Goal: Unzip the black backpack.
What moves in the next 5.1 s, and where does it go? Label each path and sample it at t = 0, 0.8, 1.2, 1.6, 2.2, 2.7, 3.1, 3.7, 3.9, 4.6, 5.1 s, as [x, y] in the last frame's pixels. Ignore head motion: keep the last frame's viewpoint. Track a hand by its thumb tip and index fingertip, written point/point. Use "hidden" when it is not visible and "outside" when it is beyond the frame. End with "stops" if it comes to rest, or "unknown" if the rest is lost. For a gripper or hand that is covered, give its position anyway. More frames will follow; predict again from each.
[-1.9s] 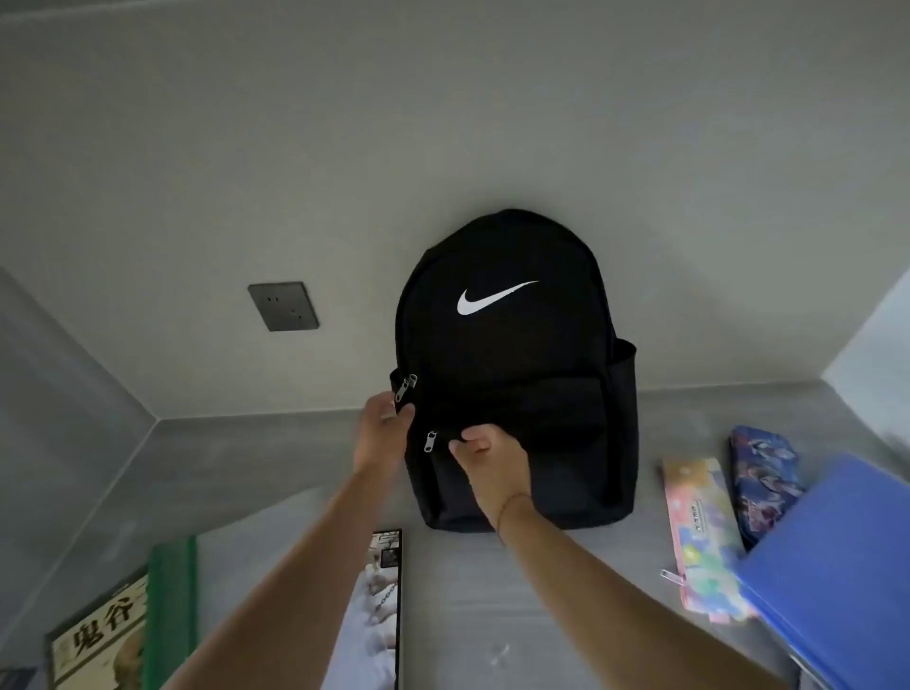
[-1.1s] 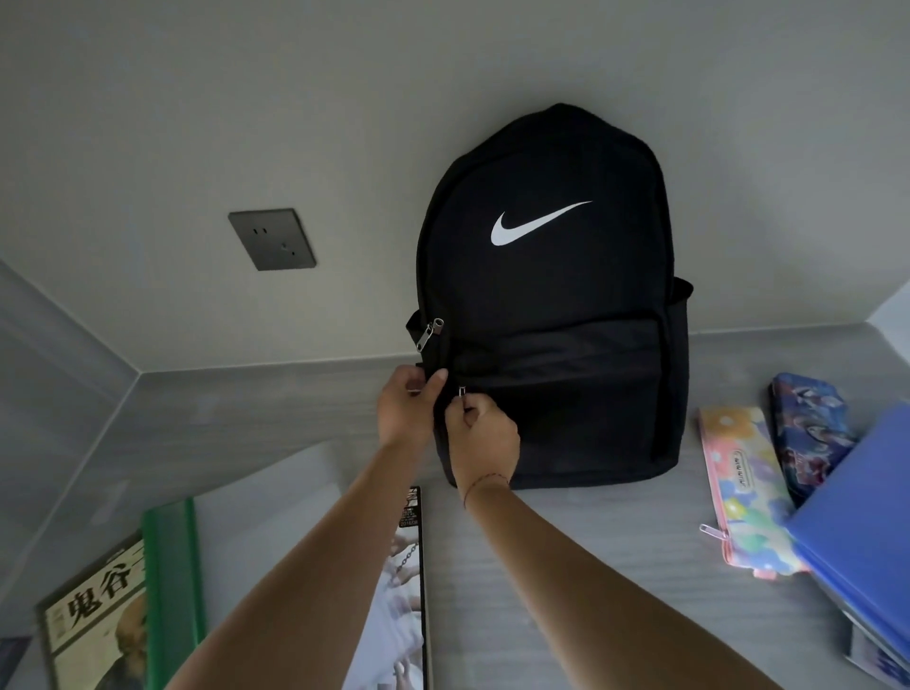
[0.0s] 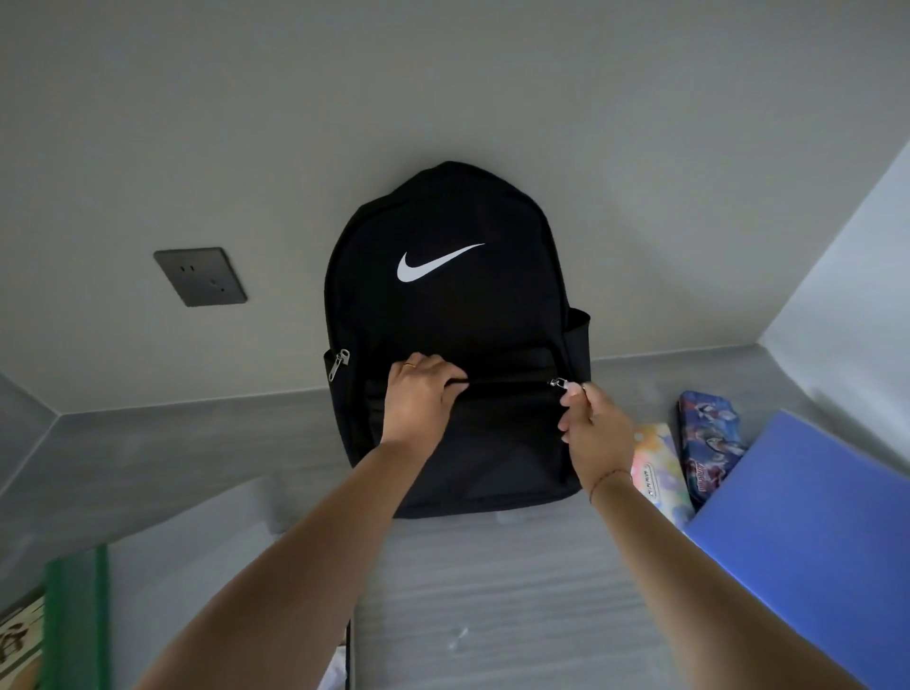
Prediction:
black Nike backpack: [458, 341] [457, 347] [448, 351] [458, 357] [443, 370] [460, 362] [478, 371] [475, 394] [472, 389] [463, 387] [461, 383]
left hand: [460, 381]/[461, 375] [331, 369]/[335, 377] [309, 341]/[319, 334] [370, 358]/[362, 355] [395, 261]/[387, 264] [368, 241]/[358, 224] [450, 188]/[452, 190] [411, 191]/[409, 193] [417, 213]/[401, 185] [415, 438]/[400, 389] [371, 235]/[355, 215]
right hand: [580, 387]/[563, 405] [344, 377]/[345, 343] [333, 356]/[340, 362] [353, 329]/[359, 339] [405, 231]/[403, 240] [527, 184]/[522, 200] [595, 212]/[588, 229] [614, 359]/[607, 370] [649, 306]/[607, 344] [586, 448]/[603, 467] [547, 416]/[606, 437]

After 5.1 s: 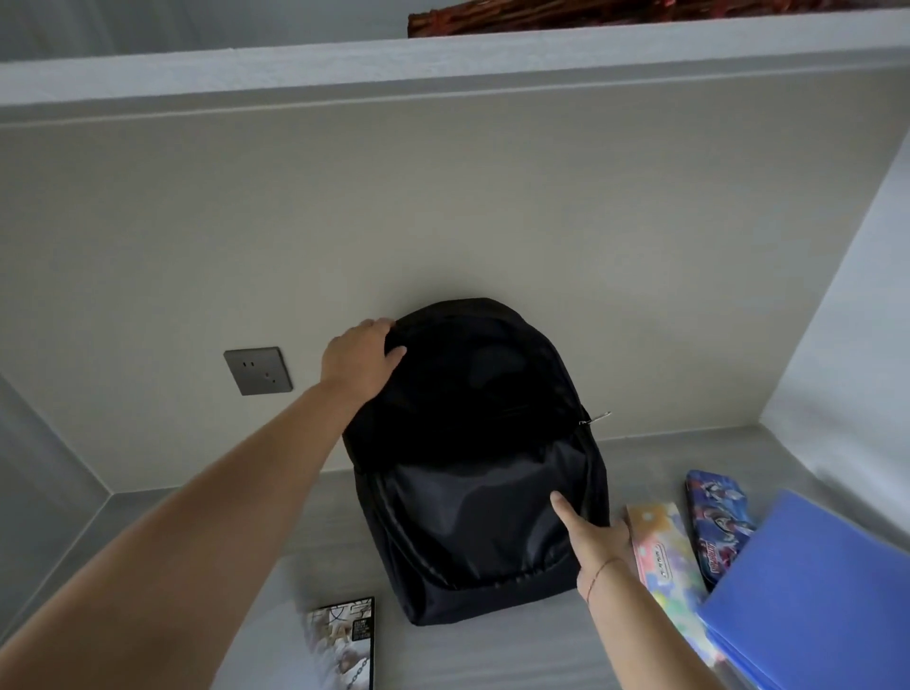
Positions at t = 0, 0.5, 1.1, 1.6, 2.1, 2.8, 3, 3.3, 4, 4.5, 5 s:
black Nike backpack: [476, 462] [467, 463] [472, 557] [461, 582] [452, 585] [485, 662] [492, 649] [512, 635] [510, 634] [514, 617] [519, 617]
left hand: [403, 341]/[390, 324] [378, 335]/[380, 325] outside/[377, 644] [316, 646]/[258, 660] [331, 563]/[330, 547] [375, 676]/[358, 689] [429, 579]/[414, 569] [425, 530]/[428, 545] [426, 529]/[398, 539] [486, 591]/[462, 508] [470, 534]/[474, 510]
right hand: [554, 494]/[612, 515] [573, 463]/[583, 475] [468, 406]/[446, 408] [444, 488]/[438, 455] [494, 663]/[580, 618] [547, 574]/[556, 577] [540, 505]/[539, 511] [560, 513]/[581, 520] [608, 537]/[609, 561] [602, 515]/[632, 506] [569, 514]/[565, 502]

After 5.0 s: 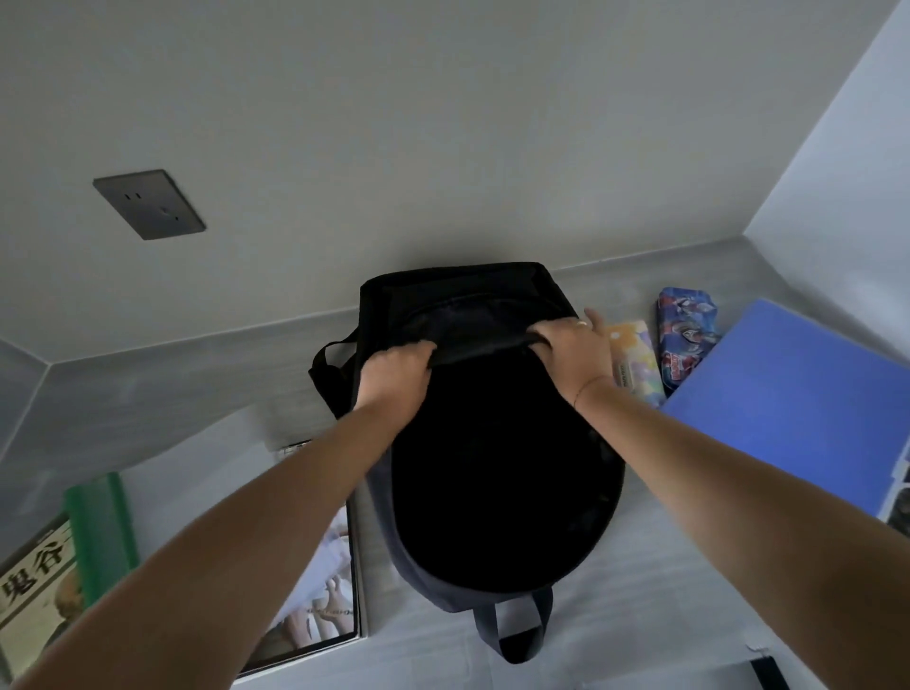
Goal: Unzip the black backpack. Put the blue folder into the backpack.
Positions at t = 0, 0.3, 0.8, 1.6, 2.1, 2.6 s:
black Nike backpack: [486, 434] [477, 432] [451, 380] stops
blue folders: [793, 407] [793, 407] [812, 416] [816, 417] [891, 328] [827, 348]
left hand: [429, 365]/[432, 342] [457, 379]/[455, 346] [704, 384]/[699, 352] [733, 387]/[722, 382] [787, 312]/[793, 300] [739, 267]/[732, 267]
right hand: [533, 337]/[530, 326] [545, 370]/[529, 334] [871, 437]/[905, 434] [878, 429]/[861, 430] outside/[907, 358] outside/[884, 330]

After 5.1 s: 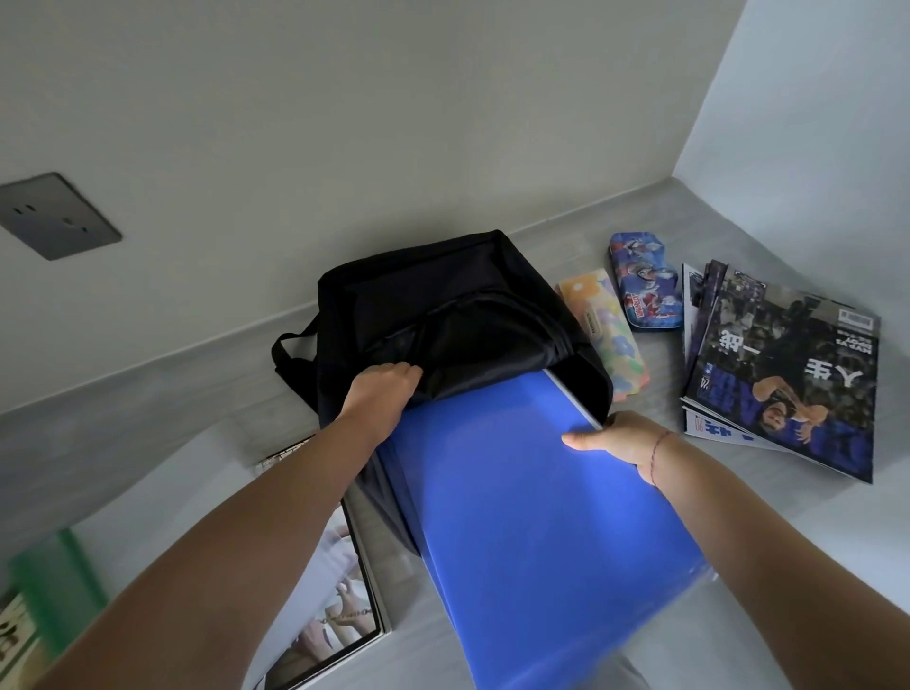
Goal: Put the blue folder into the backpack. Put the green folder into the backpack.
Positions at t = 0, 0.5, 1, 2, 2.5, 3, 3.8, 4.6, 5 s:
black Nike backpack: [452, 359] [440, 355] [444, 354] [454, 382] [446, 368] stops
blue folders: [533, 512] [486, 476] [493, 481] [489, 412] [469, 425] stops
translucent folders with green spines: [149, 541] [149, 541] [149, 541] [149, 541] [149, 541] [149, 541] [149, 541] [206, 584] [198, 574]
left hand: [390, 393]/[414, 371] [394, 390]/[409, 367] [458, 364]/[462, 358] [482, 362]/[485, 357] [632, 327]/[616, 314] [707, 323]/[684, 315] [251, 430]/[255, 412] [113, 592]/[95, 622] [130, 569]/[127, 591]
right hand: [562, 436]/[572, 429] [520, 400]/[563, 401] [585, 514]/[578, 480] [525, 405]/[535, 409] [777, 358]/[763, 372] [804, 332]/[808, 330] [306, 409]/[297, 415] [249, 496]/[268, 476] [255, 502]/[267, 490]

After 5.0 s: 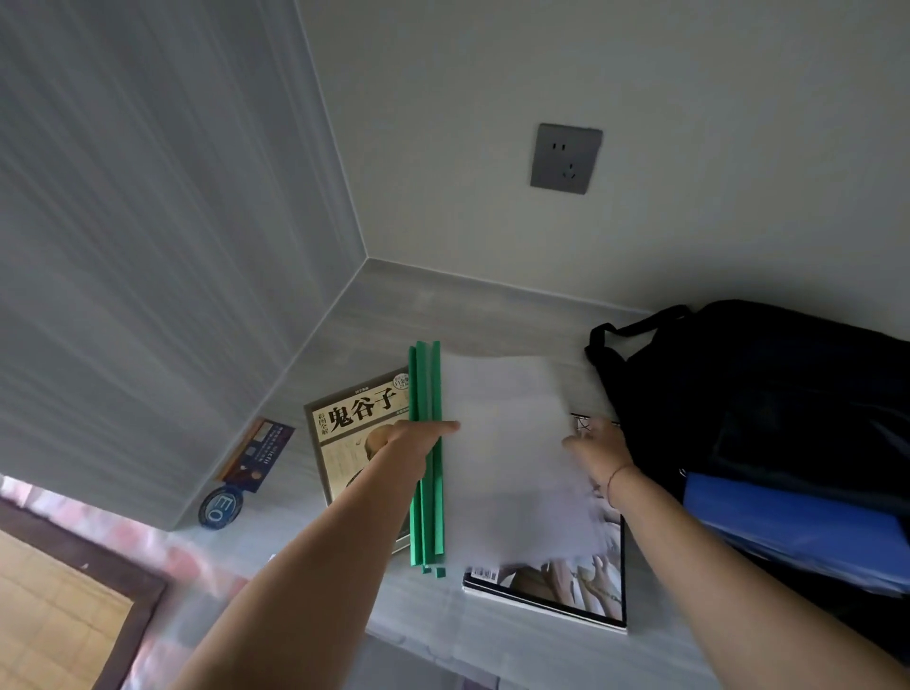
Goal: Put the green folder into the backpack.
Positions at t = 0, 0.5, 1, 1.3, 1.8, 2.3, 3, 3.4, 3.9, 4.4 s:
black Nike backpack: [775, 448] [775, 448] [775, 448] [775, 448] [775, 448] [775, 448] [806, 436] [832, 432] [825, 426] [821, 428]
translucent folders with green spines: [500, 462] [520, 404] [590, 367] [597, 369] [800, 485] outside outside outside [869, 645] [879, 644]
left hand: [472, 425]/[434, 433] [492, 413]/[487, 374] [513, 386]/[502, 358] [535, 395]/[517, 374] [708, 401]/[663, 410] [768, 496]/[796, 434] [810, 412]/[785, 403] [822, 418]/[804, 409] [824, 443]/[819, 427] [809, 437]/[802, 429]
right hand: [561, 442]/[577, 440] [574, 432]/[582, 424] [650, 389]/[646, 371] [637, 414]/[632, 405] [870, 500]/[841, 485] outside outside outside outside outside

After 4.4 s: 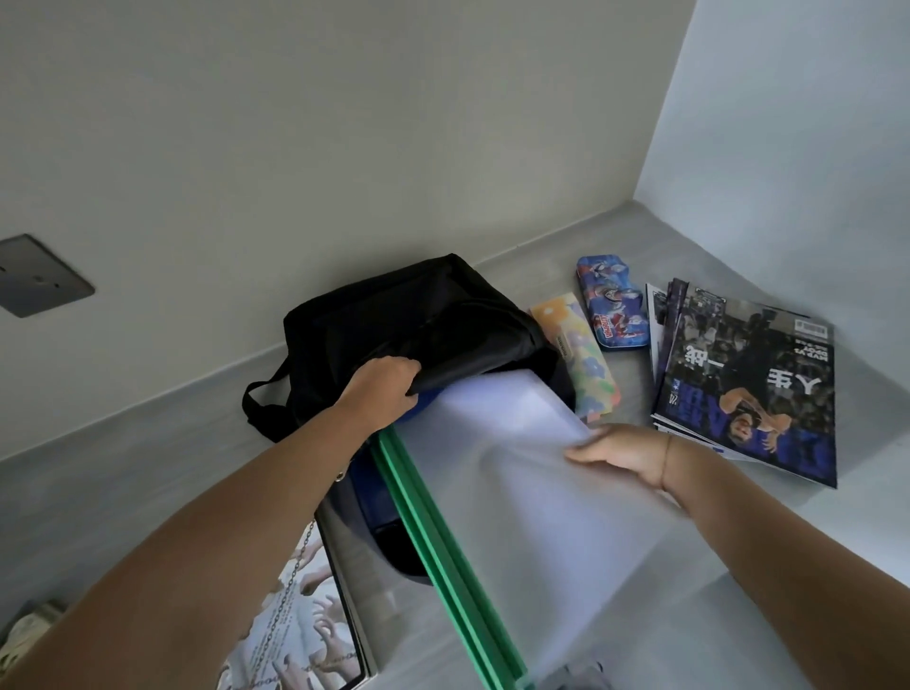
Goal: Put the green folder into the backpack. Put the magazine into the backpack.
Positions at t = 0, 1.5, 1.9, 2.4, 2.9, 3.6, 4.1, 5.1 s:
black Nike backpack: [422, 370] [433, 419] [434, 417] [429, 417] [416, 383] stops
translucent folders with green spines: [519, 512] [448, 446] [457, 449] [431, 444] [472, 425] [472, 425] [472, 425] hidden
stack of magazines with basketball cover: [746, 381] [746, 381] [746, 381] [746, 381] [746, 381] [739, 378] [740, 360] [779, 290]
left hand: [412, 388]/[407, 383] [427, 395]/[421, 385] [427, 400]/[423, 389] [425, 398]/[418, 386] [534, 337]/[532, 336] [695, 344]/[660, 360] [718, 350]/[692, 333] [714, 303]/[698, 285]
right hand: [562, 453]/[556, 457] [513, 389]/[507, 394] [485, 446]/[492, 450] [456, 436]/[453, 436] [616, 353]/[605, 351] [798, 358]/[805, 369] [791, 354]/[796, 342] [870, 272]/[828, 260]

